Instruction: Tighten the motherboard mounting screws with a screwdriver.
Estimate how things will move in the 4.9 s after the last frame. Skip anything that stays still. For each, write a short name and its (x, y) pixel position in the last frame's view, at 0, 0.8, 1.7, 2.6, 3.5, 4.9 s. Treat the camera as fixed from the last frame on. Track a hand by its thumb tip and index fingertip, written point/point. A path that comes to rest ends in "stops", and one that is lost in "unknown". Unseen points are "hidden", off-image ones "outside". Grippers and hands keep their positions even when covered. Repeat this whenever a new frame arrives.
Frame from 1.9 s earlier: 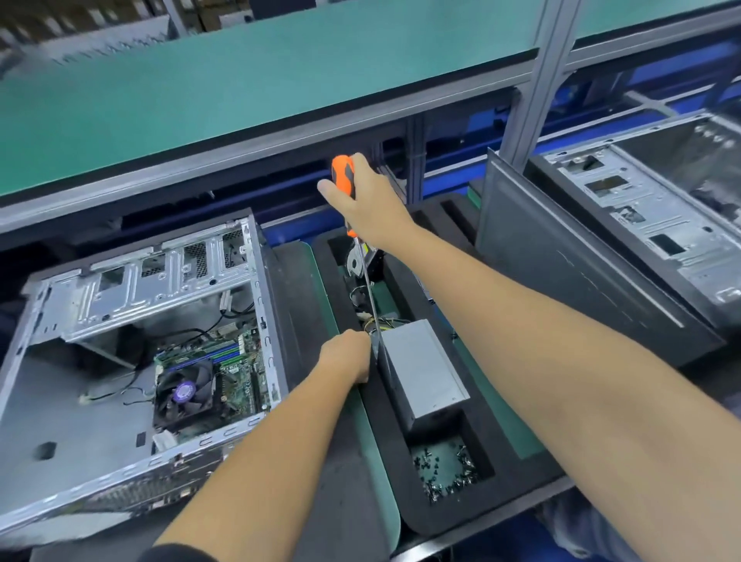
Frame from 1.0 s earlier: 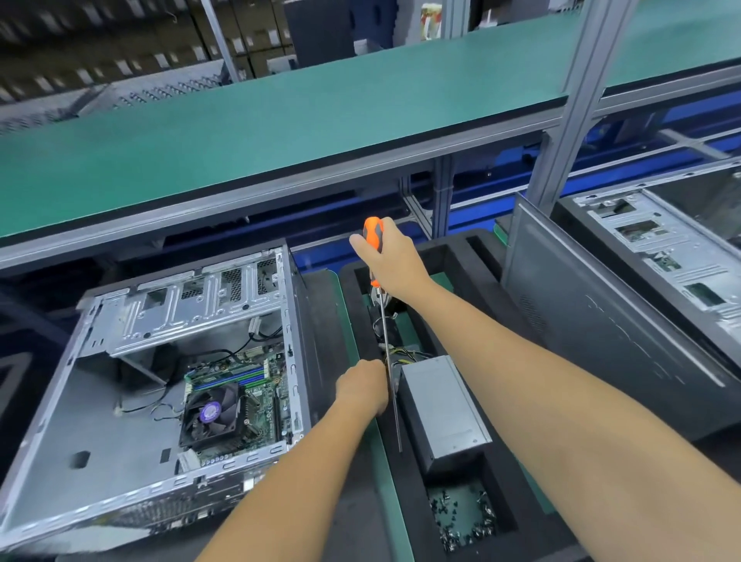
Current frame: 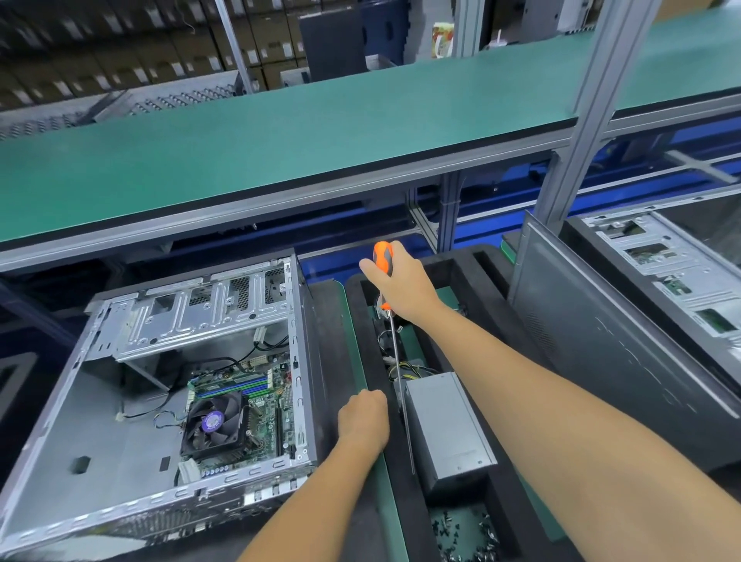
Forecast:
long screwdriver with orange and black handle: (394, 336) (345, 234) (197, 273) (202, 277) (141, 270) (53, 324)
left hand: (364, 414)/(372, 405) (272, 336)/(276, 331) (150, 406)/(158, 401) (151, 403)/(161, 397) (154, 407)/(159, 397) (156, 458)/(146, 453)
right hand: (364, 258)/(380, 263) (387, 130)/(389, 152) (210, 171)/(217, 192) (212, 185)/(229, 199) (113, 159)/(145, 176) outside/(31, 239)

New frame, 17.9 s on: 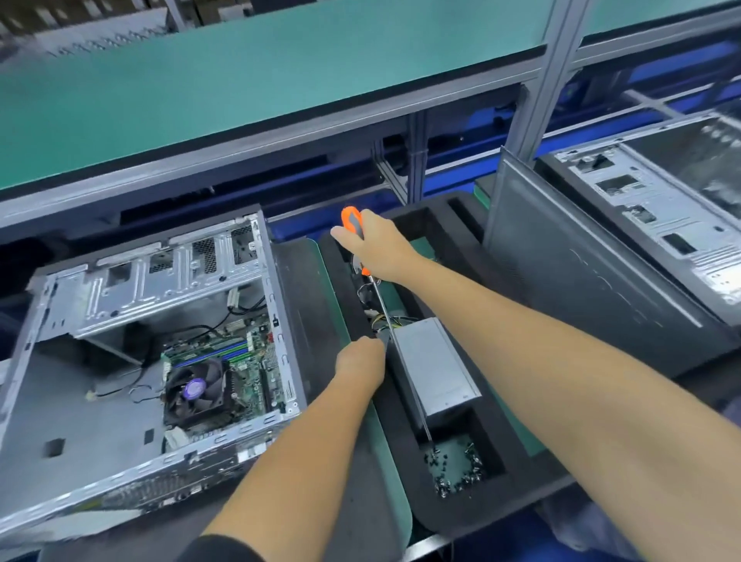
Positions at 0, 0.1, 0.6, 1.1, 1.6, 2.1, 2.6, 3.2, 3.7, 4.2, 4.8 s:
long screwdriver with orange and black handle: (379, 299) (378, 299) (363, 257) (332, 256) (389, 304) (401, 288) (422, 302) (403, 360) (405, 352) (360, 238) (170, 211)
left hand: (364, 365)/(370, 354) (359, 360)/(366, 352) (387, 328)/(377, 332) (351, 353)/(359, 348) (369, 374)/(371, 362) (437, 476)/(411, 472) (445, 443)/(454, 447) (444, 445)/(459, 433) (449, 446)/(457, 442) (402, 374)/(411, 379) (180, 376)/(182, 373)
right hand: (335, 226)/(356, 237) (333, 230)/(356, 241) (312, 179)/(337, 198) (268, 175)/(294, 192) (355, 233)/(381, 245) (372, 210)/(396, 225) (358, 251)/(390, 252) (339, 314)/(368, 308) (343, 304)/(369, 299) (300, 149)/(320, 173) (124, 84)/(148, 115)

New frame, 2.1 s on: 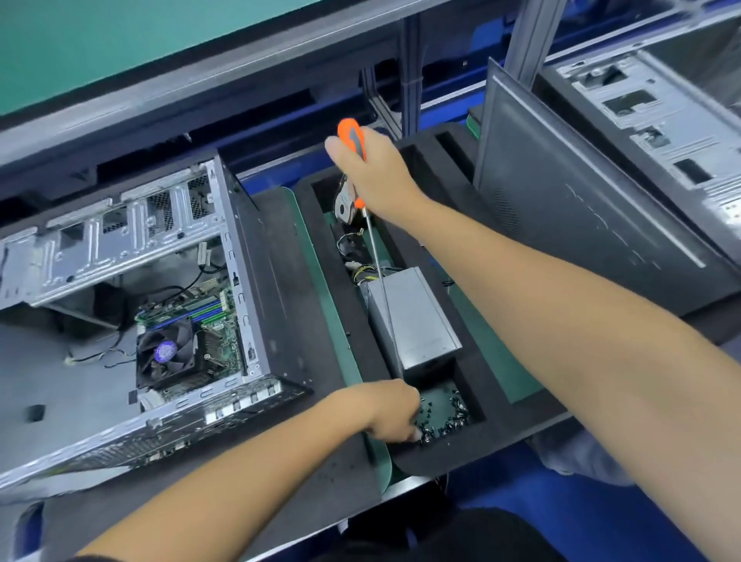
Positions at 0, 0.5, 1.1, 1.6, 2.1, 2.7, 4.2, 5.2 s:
long screwdriver with orange and black handle: (372, 235) (397, 249) (381, 311) (383, 304) (319, 178) (86, 154) (57, 126) (97, 210)
left hand: (416, 424)/(390, 421) (428, 391)/(438, 394) (428, 392)/(445, 380) (432, 394)/(441, 389) (370, 329)/(378, 333) (140, 338)/(141, 335) (182, 306)/(178, 300) (214, 299)/(212, 298)
right hand: (333, 144)/(362, 162) (324, 195)/(358, 194) (311, 266)/(342, 258) (314, 255)/(342, 249) (236, 69)/(263, 99) outside/(19, 23) outside outside/(40, 122)

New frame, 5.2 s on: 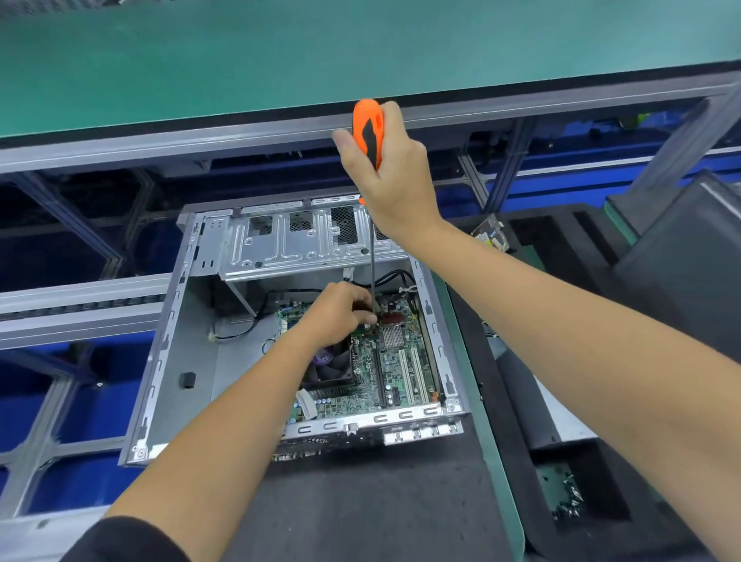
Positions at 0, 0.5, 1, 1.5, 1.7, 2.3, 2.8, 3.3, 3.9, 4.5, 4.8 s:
long screwdriver with orange and black handle: (372, 222) (370, 226) (362, 230) (360, 234) (364, 231) (370, 231) (369, 238) (372, 236) (365, 239) (384, 233) (384, 231)
right hand: (340, 129)/(367, 143) (337, 139)/(364, 150) (324, 151)/(351, 154) (314, 164)/(344, 157) (319, 158)/(344, 126) (339, 144)/(346, 159) (349, 171)/(343, 184) (336, 163)/(351, 174) (344, 171)/(340, 181) (361, 168)/(388, 175) (354, 152)/(396, 163)

